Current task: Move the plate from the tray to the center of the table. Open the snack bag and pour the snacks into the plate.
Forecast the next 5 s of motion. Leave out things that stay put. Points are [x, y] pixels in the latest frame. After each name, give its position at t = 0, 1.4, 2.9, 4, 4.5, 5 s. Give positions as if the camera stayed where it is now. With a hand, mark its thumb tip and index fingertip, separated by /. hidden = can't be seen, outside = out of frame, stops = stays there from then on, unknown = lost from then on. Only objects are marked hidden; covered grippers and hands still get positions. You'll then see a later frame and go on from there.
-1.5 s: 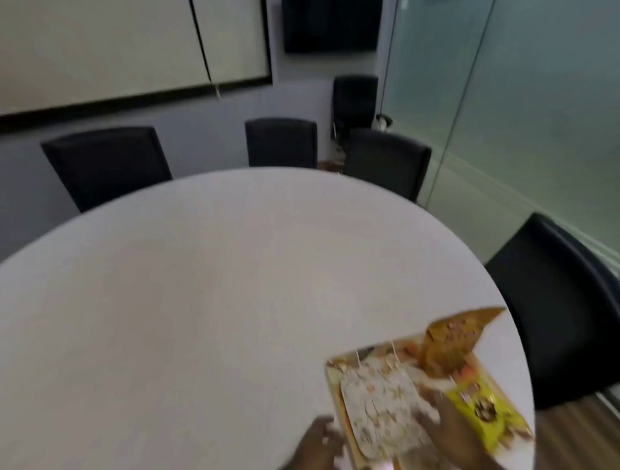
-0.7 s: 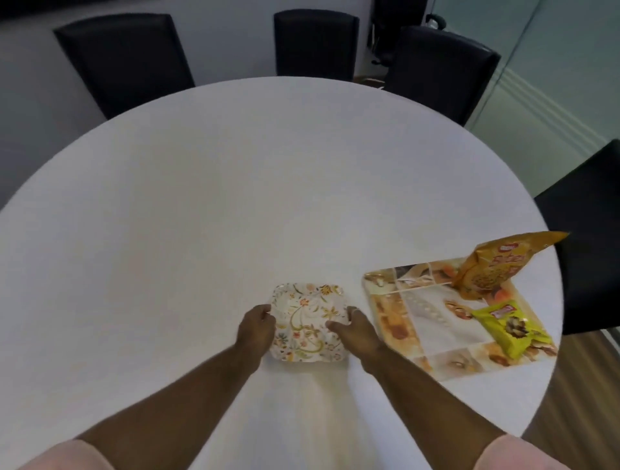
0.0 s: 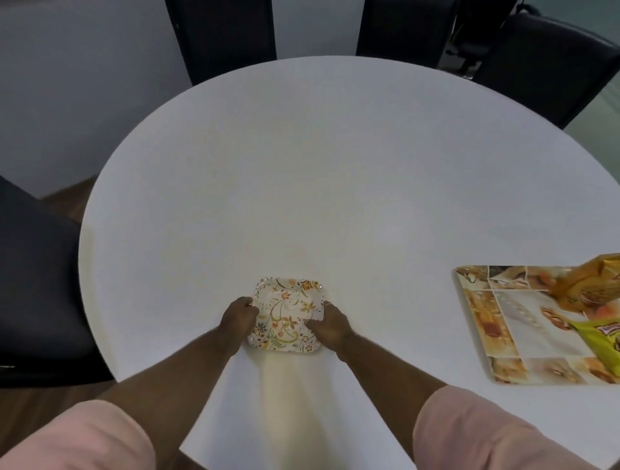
square floral plate: [286, 315] [270, 308] stops
orange Bites snack bag: [591, 283] [587, 275] [571, 279] [533, 273] [421, 256] [345, 314]
left hand: [255, 311]/[249, 302] outside outside [608, 306]/[571, 274] [516, 310]/[476, 271] [327, 319]/[313, 315]
right hand: [305, 325]/[315, 312] outside outside [594, 317]/[582, 288] [505, 318]/[488, 274] [386, 359]/[376, 323]

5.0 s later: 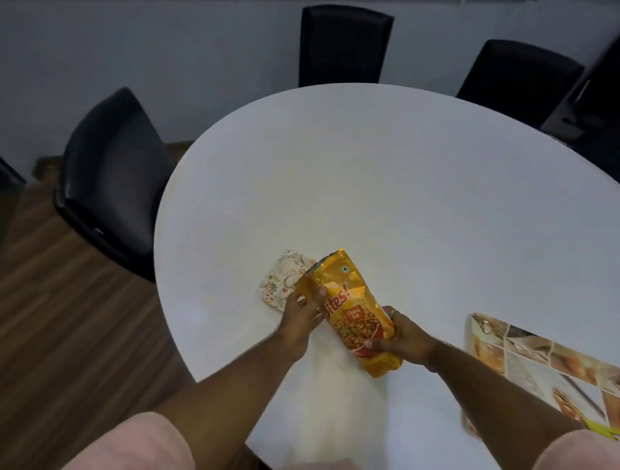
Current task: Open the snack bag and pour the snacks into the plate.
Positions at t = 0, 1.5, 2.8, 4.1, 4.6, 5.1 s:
orange Bites snack bag: [350, 312] [352, 278] [356, 276] [357, 299] [460, 323] outside
left hand: [327, 291]/[318, 288] [312, 256]/[325, 271] [317, 253]/[327, 269] [340, 260]/[317, 266] [497, 298]/[489, 293] outside
right hand: [364, 345]/[369, 318] [364, 284]/[366, 273] [370, 284]/[374, 273] [364, 327]/[364, 306] [464, 366]/[459, 332] outside

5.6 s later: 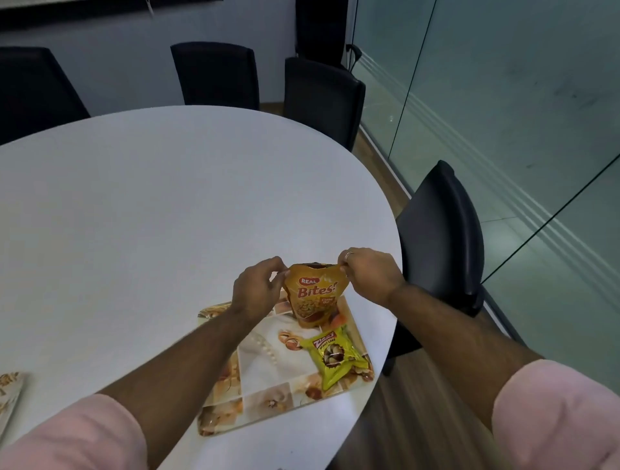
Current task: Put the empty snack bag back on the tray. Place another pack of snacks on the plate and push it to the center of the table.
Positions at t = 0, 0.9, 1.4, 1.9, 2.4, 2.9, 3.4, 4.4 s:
square floral plate: [8, 397] [8, 397] [8, 397] [8, 397] [8, 397] [8, 397] [8, 397] [89, 284]
small yellow snack pack: [333, 354] [333, 354] [333, 354] [328, 356] [220, 352] outside outside [77, 281]
left hand: [287, 271]/[286, 276] [302, 266]/[303, 264] [299, 264]/[290, 249] [318, 361]/[321, 364] [200, 350]/[201, 344] outside outside [19, 289]/[19, 284]
right hand: [346, 262]/[342, 266] [327, 265]/[326, 265] [329, 262]/[329, 250] [332, 352]/[343, 341] [207, 355]/[220, 346] outside outside/[35, 389] [91, 284]/[111, 263]

